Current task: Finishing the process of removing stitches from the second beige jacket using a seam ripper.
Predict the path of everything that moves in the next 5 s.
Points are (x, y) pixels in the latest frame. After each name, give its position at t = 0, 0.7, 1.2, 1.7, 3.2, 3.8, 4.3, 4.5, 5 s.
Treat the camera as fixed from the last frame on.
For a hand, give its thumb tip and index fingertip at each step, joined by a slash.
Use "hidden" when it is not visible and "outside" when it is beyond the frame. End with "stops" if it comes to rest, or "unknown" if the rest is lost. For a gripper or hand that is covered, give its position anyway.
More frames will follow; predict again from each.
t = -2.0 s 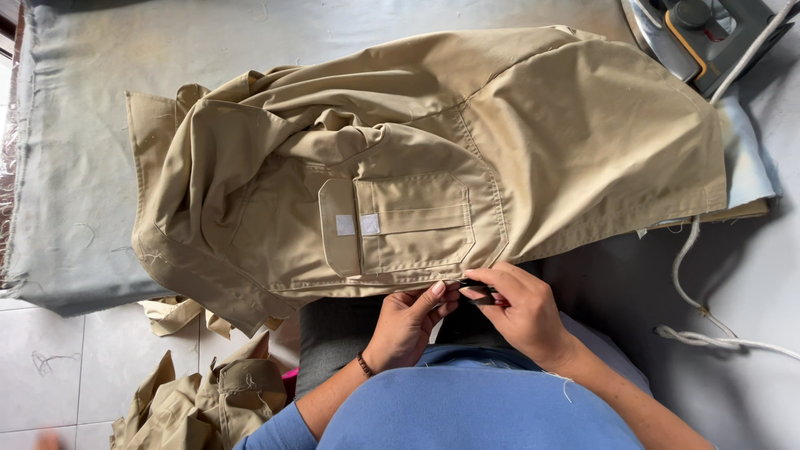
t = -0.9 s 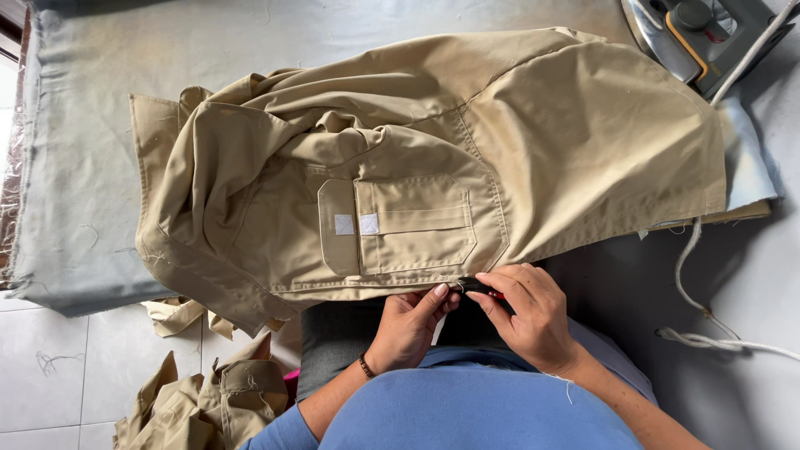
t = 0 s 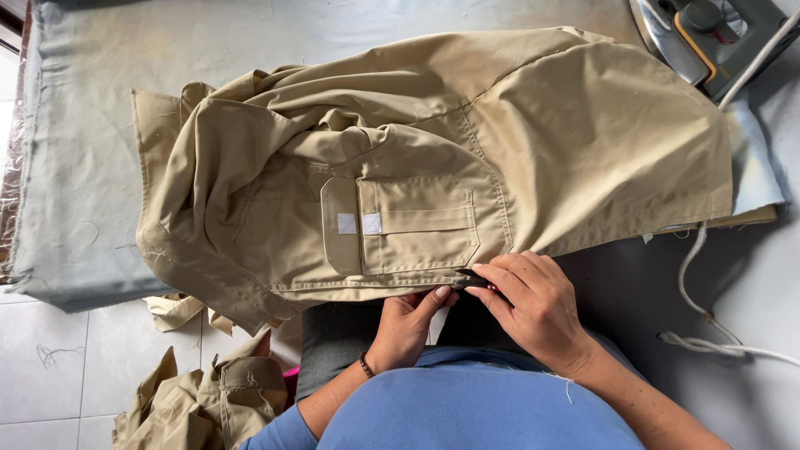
red and green thread snips: (476, 280) (475, 277) (476, 277) (483, 277) (471, 267) (484, 267) (458, 288) (487, 231) (587, 150)
left hand: (446, 290)/(451, 286) (445, 290)/(451, 283) (445, 292)/(450, 283) (445, 291)/(451, 288) (440, 280)/(452, 281) (443, 280)/(453, 273) (444, 291)/(454, 285) (451, 352)/(459, 352) (337, 221)/(334, 227)
right hand: (469, 283)/(476, 268) (468, 279)/(473, 265) (464, 281)/(469, 266) (467, 286)/(468, 265) (467, 272)/(469, 259) (479, 271)/(481, 259) (448, 275)/(444, 283) (499, 232)/(459, 217) (601, 160)/(585, 114)

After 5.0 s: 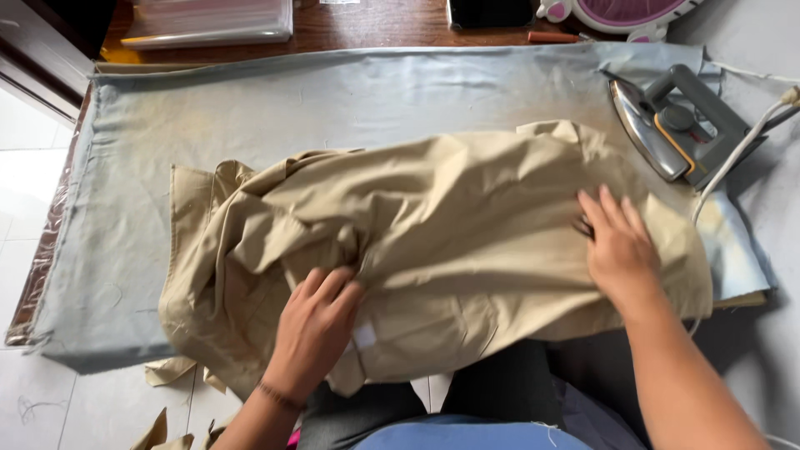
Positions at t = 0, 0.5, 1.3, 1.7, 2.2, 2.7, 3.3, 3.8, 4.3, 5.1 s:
beige jacket: (431, 256) (422, 257) (430, 254) (428, 252) (422, 253) (422, 252) (421, 256) (425, 255) (419, 255) (403, 245)
red and green thread snips: (585, 228) (570, 246) (548, 252) (553, 241) (452, 233) (451, 237) (441, 237) (466, 237) (466, 240) (399, 249)
left hand: (356, 294)/(354, 299) (395, 293)/(351, 212) (448, 234)/(444, 232) (430, 213)/(428, 221) (428, 213)/(427, 218) (428, 212)/(427, 218) (425, 211)/(425, 215) (165, 284)/(163, 289) (388, 251)/(383, 248) (374, 241)/(368, 247)
right hand: (598, 237)/(582, 195) (571, 231)/(567, 206) (542, 231)/(535, 215) (520, 239)/(540, 204) (445, 237)/(454, 228) (447, 240)/(452, 236) (441, 242)/(447, 237) (449, 233)/(453, 230) (448, 237)/(454, 229) (402, 254)/(407, 248)

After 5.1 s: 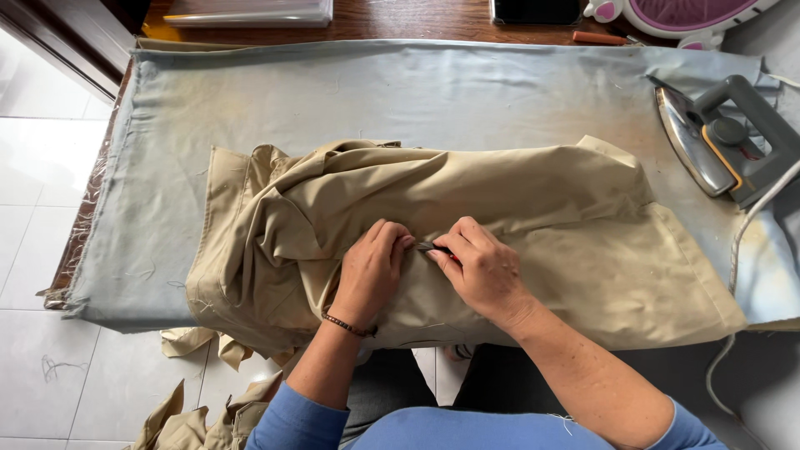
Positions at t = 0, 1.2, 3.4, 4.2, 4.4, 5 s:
beige jacket: (438, 244) (414, 241) (411, 191) (400, 192) (415, 186) (416, 187)
red and green thread snips: (434, 247) (680, 193) (647, 107) (648, 210) (663, 282) (640, 326)
left hand: (410, 237)/(402, 242) (367, 259)/(342, 212) (280, 121)/(289, 113) (429, 251)/(427, 204) (472, 270)/(499, 259) (585, 313)/(594, 313)
right hand: (436, 252)/(441, 246) (657, 186)/(655, 192) (642, 116)/(637, 109) (624, 203)/(620, 194) (626, 265)/(635, 268) (615, 313)/(619, 313)

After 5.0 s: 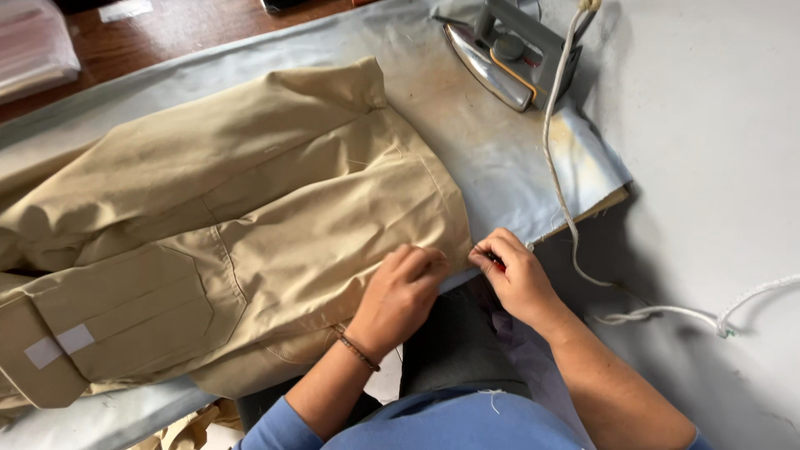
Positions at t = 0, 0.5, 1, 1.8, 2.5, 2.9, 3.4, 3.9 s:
beige jacket: (200, 231) (202, 230) (202, 231) (201, 231) (202, 234) (197, 241) (196, 242) (187, 244)
red and green thread snips: (494, 260) (485, 258) (494, 255) (480, 275) (513, 283) (426, 293) (475, 238) (477, 227)
left hand: (436, 274)/(443, 271) (442, 272)/(448, 261) (461, 258)/(452, 261) (461, 254)/(450, 256) (443, 380)/(445, 380) (379, 313)/(378, 298) (353, 275)/(350, 274) (361, 282)/(353, 271)
right hand: (470, 258)/(474, 256) (469, 258)/(474, 259) (479, 257)/(478, 244) (471, 278)/(481, 269) (478, 280)/(488, 263) (428, 300)/(415, 279) (450, 249)/(449, 234) (453, 227)/(448, 225)

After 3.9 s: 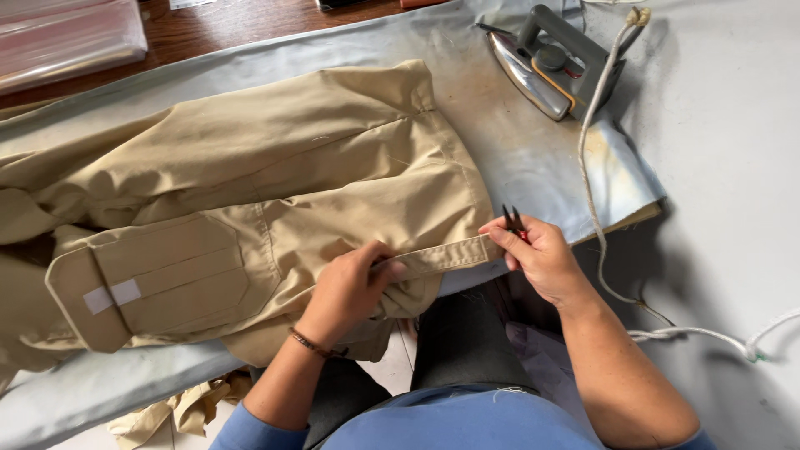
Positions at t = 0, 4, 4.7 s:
beige jacket: (244, 212) (275, 227) (212, 252)
red and green thread snips: (516, 228) hidden (119, 422)
left hand: (398, 268)/(390, 257) (123, 418)/(121, 411) (120, 418)/(136, 412)
right hand: (492, 225)/(487, 222) (515, 196)/(507, 168) (119, 443)/(88, 425)

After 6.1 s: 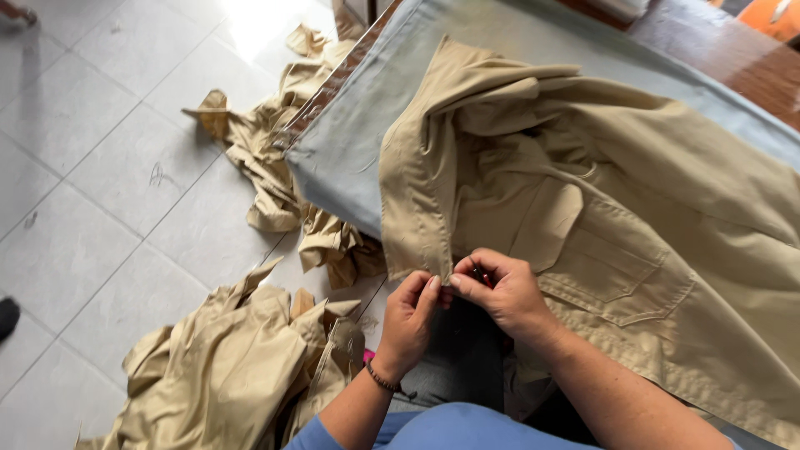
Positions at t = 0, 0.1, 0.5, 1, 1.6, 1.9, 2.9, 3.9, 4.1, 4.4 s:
beige jacket: (600, 219) (608, 226) (612, 228) (607, 227) (611, 227) (621, 230) (712, 259) (682, 258) (683, 260) (703, 273)
red and green thread snips: (479, 273) (482, 275) (486, 273) (475, 284) (472, 282) (496, 282) (673, 340) (678, 311) (678, 310) (687, 314)
left hand: (438, 280)/(443, 298) (438, 281)/(447, 296) (442, 283)/(448, 295) (431, 279)/(433, 286) (427, 281)/(434, 284) (451, 291)/(454, 311) (605, 335)/(614, 354) (643, 417)/(642, 412) (563, 235)/(548, 195) (558, 209)/(577, 203)
right hand: (451, 279)/(458, 282) (451, 280)/(459, 285) (459, 280)/(457, 286) (448, 287)/(448, 288) (452, 288)/(450, 286) (460, 290)/(471, 291) (632, 340)/(640, 338) (628, 307)/(637, 292) (627, 307)/(635, 295) (637, 309)/(642, 298)

